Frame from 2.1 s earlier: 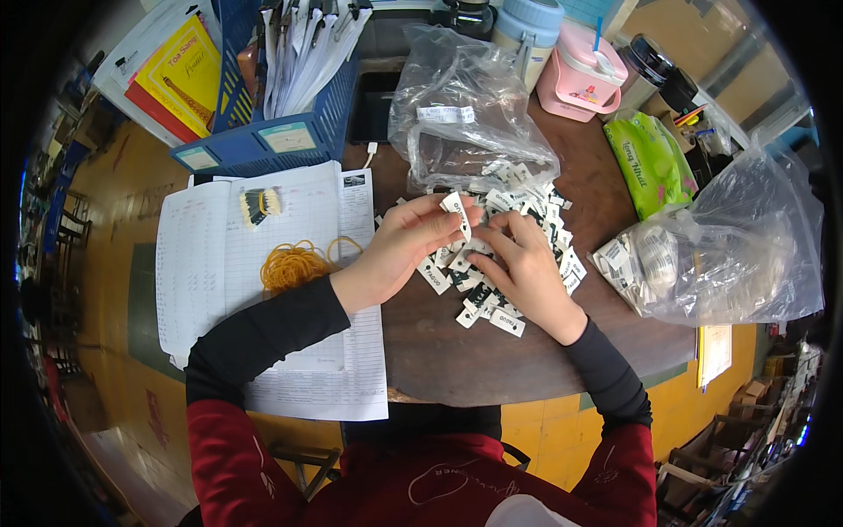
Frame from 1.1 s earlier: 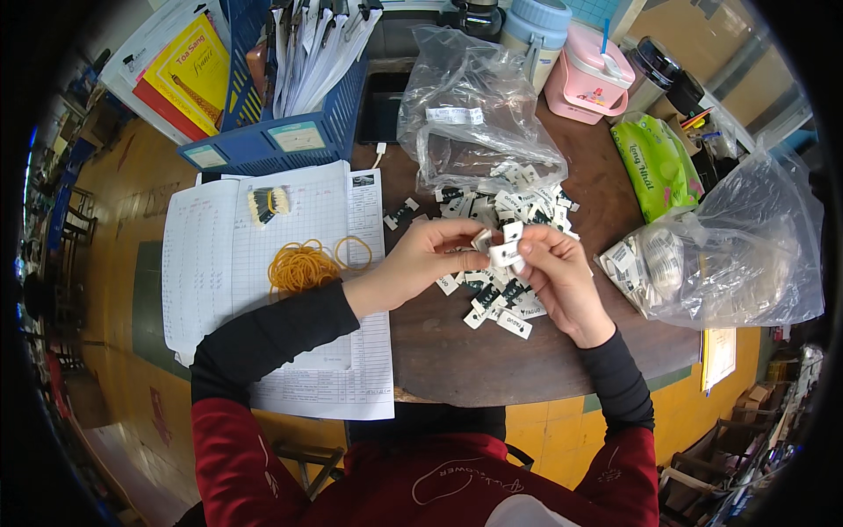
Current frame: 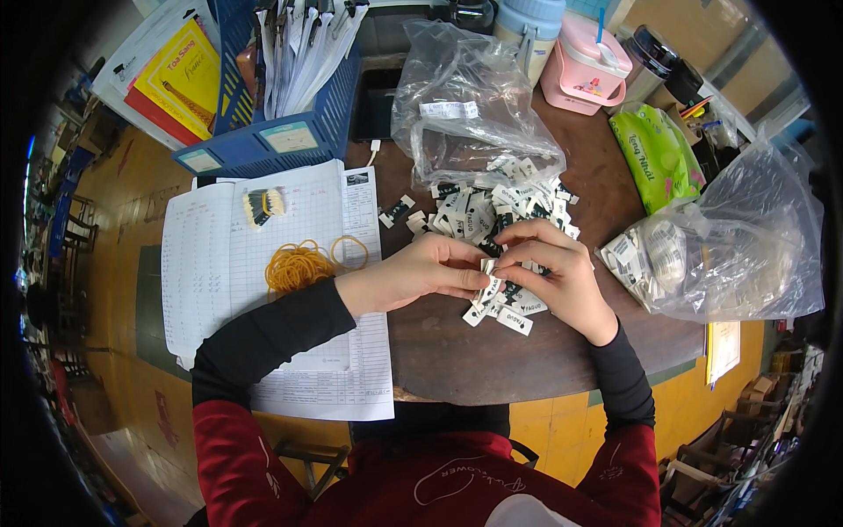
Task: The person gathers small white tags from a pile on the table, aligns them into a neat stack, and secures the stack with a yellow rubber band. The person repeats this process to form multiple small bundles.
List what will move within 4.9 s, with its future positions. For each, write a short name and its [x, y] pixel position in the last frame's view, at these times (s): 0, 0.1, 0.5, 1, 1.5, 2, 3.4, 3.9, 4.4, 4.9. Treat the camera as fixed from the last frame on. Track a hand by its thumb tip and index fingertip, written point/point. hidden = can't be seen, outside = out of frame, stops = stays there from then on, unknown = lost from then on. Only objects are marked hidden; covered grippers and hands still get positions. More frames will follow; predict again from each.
stack of small white tags: [489, 274] [488, 274] [481, 249] [469, 224] [482, 235] [479, 236] [477, 230] [478, 252] [483, 261] [479, 270]
left hand: [487, 274]/[500, 268] [488, 280]/[502, 272] [479, 255]/[497, 252] [468, 226]/[487, 221] [471, 234]/[492, 232] [474, 237]/[494, 233] [476, 240]/[491, 230] [480, 248]/[499, 254] stops
right hand: [504, 274]/[505, 265] [503, 274]/[503, 265] [529, 233]/[531, 213] [522, 228]/[523, 214] [498, 264]/[490, 247] [517, 215]/[521, 196] [509, 238]/[517, 224] [478, 292]/[478, 221] [479, 288]/[479, 226] [482, 292]/[479, 234]

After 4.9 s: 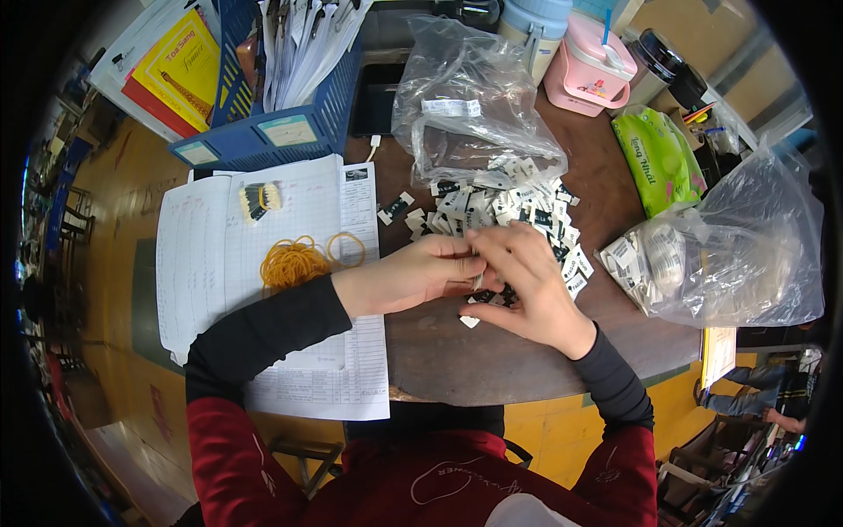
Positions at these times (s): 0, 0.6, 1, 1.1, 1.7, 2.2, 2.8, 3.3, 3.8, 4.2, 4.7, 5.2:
stack of small white tags: [478, 270] [432, 180] [453, 196] [450, 195] [448, 198] [450, 199] [481, 236] [483, 243] [481, 235] [483, 239] [483, 256] [482, 248]
left hand: [480, 253]/[500, 255] [436, 183]/[452, 169] [457, 203]/[473, 188] [455, 204]/[470, 190] [453, 206]/[466, 194] [454, 208]/[469, 197] [479, 242]/[500, 238] [478, 244]/[496, 234] [477, 246]/[495, 234] [474, 247]/[492, 234] [477, 238]/[498, 243] [479, 246]/[498, 248]
right hand: [481, 292]/[480, 234] [491, 198]/[497, 197] [511, 220]/[506, 222] [510, 230]/[509, 229] [510, 258]/[524, 251] [517, 255]/[520, 244] [504, 247]/[500, 233] [496, 247]/[493, 230] [524, 234]/[516, 223] [486, 255]/[492, 224] [476, 274]/[478, 210] [475, 270]/[479, 213]

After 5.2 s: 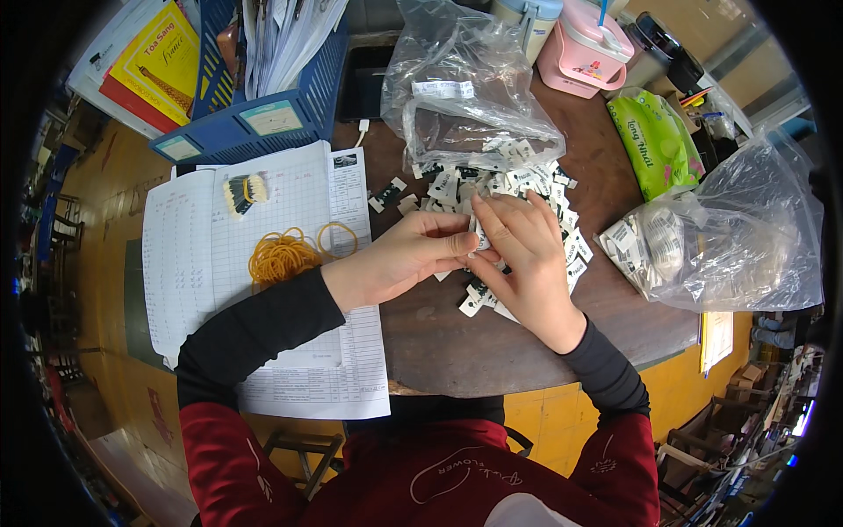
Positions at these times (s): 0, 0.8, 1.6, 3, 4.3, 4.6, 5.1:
stack of small white tags: [479, 235] [435, 246] [437, 241] [440, 219] [462, 237] [465, 250] [444, 230]
left hand: [476, 232]/[495, 234] [416, 220]/[433, 215] [417, 205]/[446, 200] [477, 233]/[467, 239] [460, 219]/[485, 233] [455, 221]/[492, 234] [437, 193]/[459, 232]
right hand: [472, 257]/[475, 198] [465, 263]/[452, 217] [448, 268]/[461, 207] [496, 232]/[491, 228] [474, 264]/[472, 249] [461, 259]/[464, 241] [530, 229]/[529, 203]

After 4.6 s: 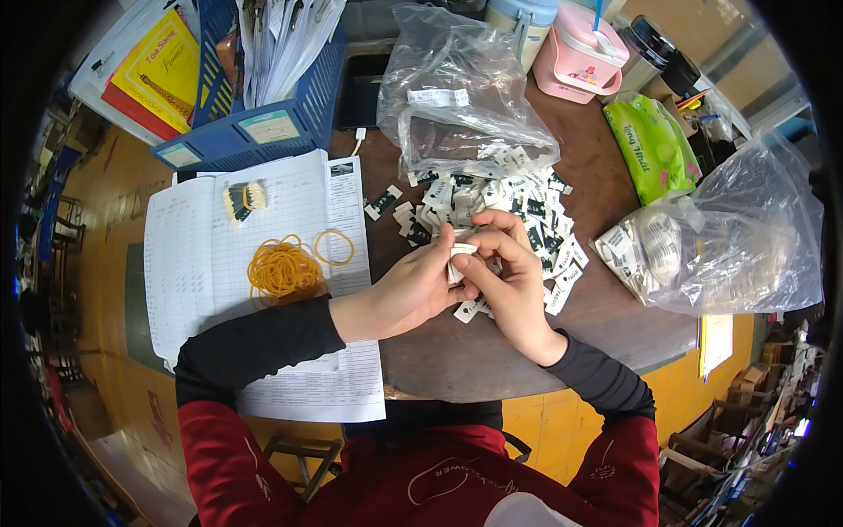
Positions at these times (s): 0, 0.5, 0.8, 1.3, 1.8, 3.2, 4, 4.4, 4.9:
stack of small white tags: [460, 257] [439, 237] [431, 234] [427, 214] [442, 220] [458, 242] [444, 231] stops
left hand: [449, 228]/[486, 241] [432, 201]/[454, 239] [425, 191]/[441, 230] [443, 204]/[461, 220] [453, 228]/[469, 228] [456, 242]/[487, 226] [442, 204]/[464, 218] [453, 214]/[465, 221] [464, 232]/[471, 236]
right hand: [456, 265]/[459, 248] [525, 236]/[524, 210] [504, 239]/[513, 217] [519, 229]/[524, 219] [499, 233]/[501, 215] [486, 251]/[498, 229] [508, 225]/[510, 204] [530, 215]/[533, 206] [492, 241]/[485, 225]

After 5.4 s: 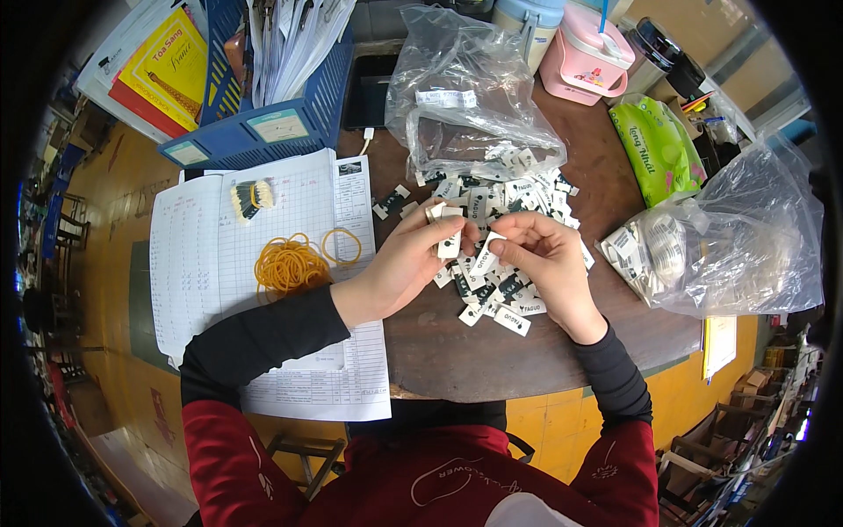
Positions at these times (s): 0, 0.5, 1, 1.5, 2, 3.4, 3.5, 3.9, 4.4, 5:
stack of small white tags: [447, 228] [450, 236] [418, 250] [424, 234] [459, 238] [458, 238] [464, 240] [470, 249] [470, 267] [471, 259]
left hand: [461, 218]/[469, 214] [460, 213]/[483, 224] [435, 210]/[438, 220] [425, 204]/[439, 207] [487, 251]/[488, 249] [474, 236]/[479, 238] [478, 243]/[480, 244] [479, 249]/[489, 240] [475, 237]/[499, 240] [471, 231]/[496, 247]
right hand: [496, 248]/[494, 226] [530, 256]/[519, 234] [501, 257]/[502, 239] [528, 204]/[527, 205] [504, 241]/[494, 240] [498, 248]/[487, 234] [488, 253]/[479, 236] [480, 263]/[481, 246] [465, 294]/[461, 229] [466, 287]/[470, 216]

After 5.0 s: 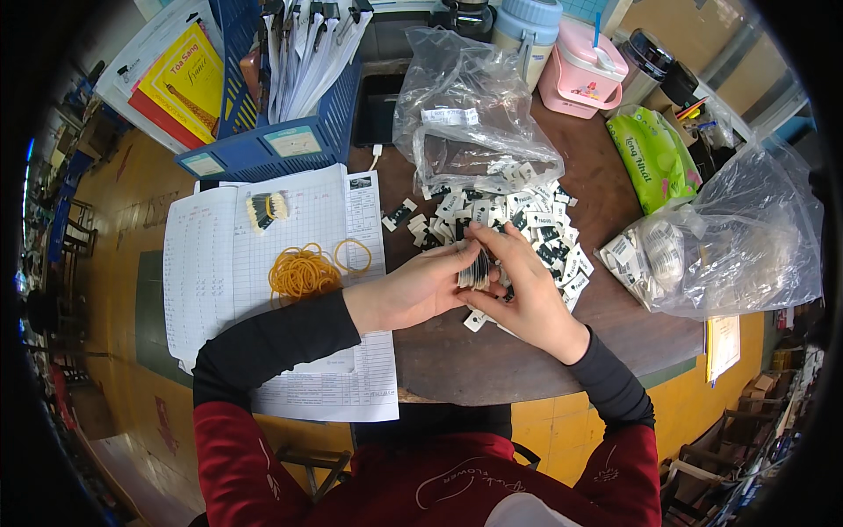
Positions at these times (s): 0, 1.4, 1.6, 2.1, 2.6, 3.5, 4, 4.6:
right hand: [470, 294]/[473, 226] [475, 290]/[476, 221] [475, 291]/[477, 223] [478, 287]/[480, 222] [477, 291]/[478, 220] [483, 285]/[482, 218] [494, 281]/[495, 210] [504, 260]/[499, 245]

